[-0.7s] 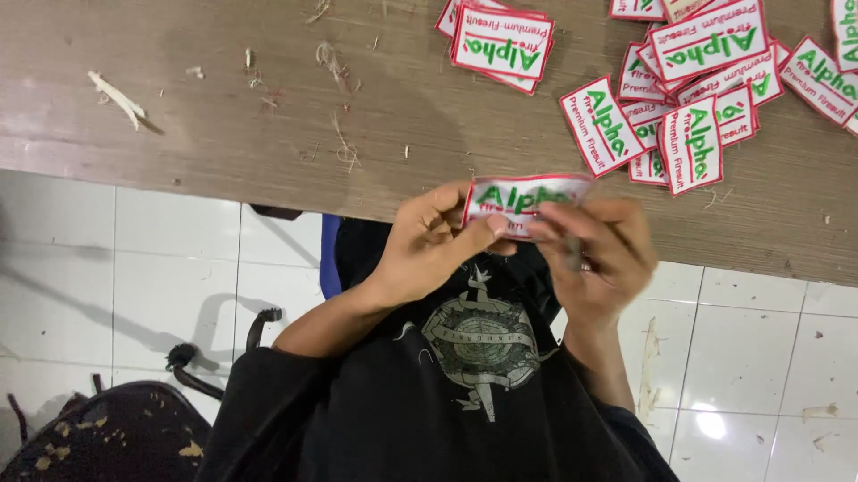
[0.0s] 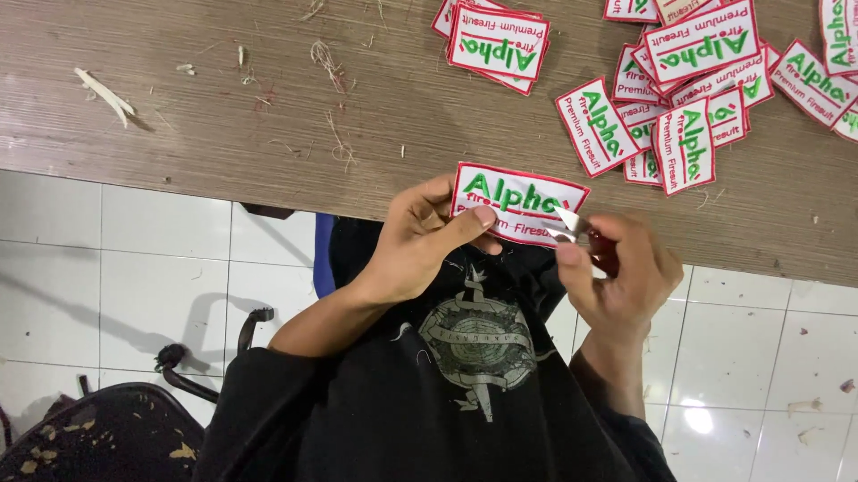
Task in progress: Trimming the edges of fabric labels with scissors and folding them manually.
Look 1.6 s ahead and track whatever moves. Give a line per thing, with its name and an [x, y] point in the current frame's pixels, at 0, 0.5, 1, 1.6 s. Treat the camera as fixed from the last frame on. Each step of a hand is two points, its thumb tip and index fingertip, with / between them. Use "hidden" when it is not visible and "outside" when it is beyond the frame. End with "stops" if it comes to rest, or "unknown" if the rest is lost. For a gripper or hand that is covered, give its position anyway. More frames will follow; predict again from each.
white Alpha fabric label with red border: [519, 205] [513, 210] [507, 214] [513, 224]
small red-handled thread scissors: [579, 233] [560, 238] [575, 243] [566, 263]
left hand: [495, 211]/[497, 189] [493, 218]/[496, 199] [498, 230]/[485, 237] [514, 237]/[509, 224]
right hand: [552, 242]/[592, 225] [538, 235]/[565, 235] [542, 242]/[588, 234] [523, 244]/[556, 220]

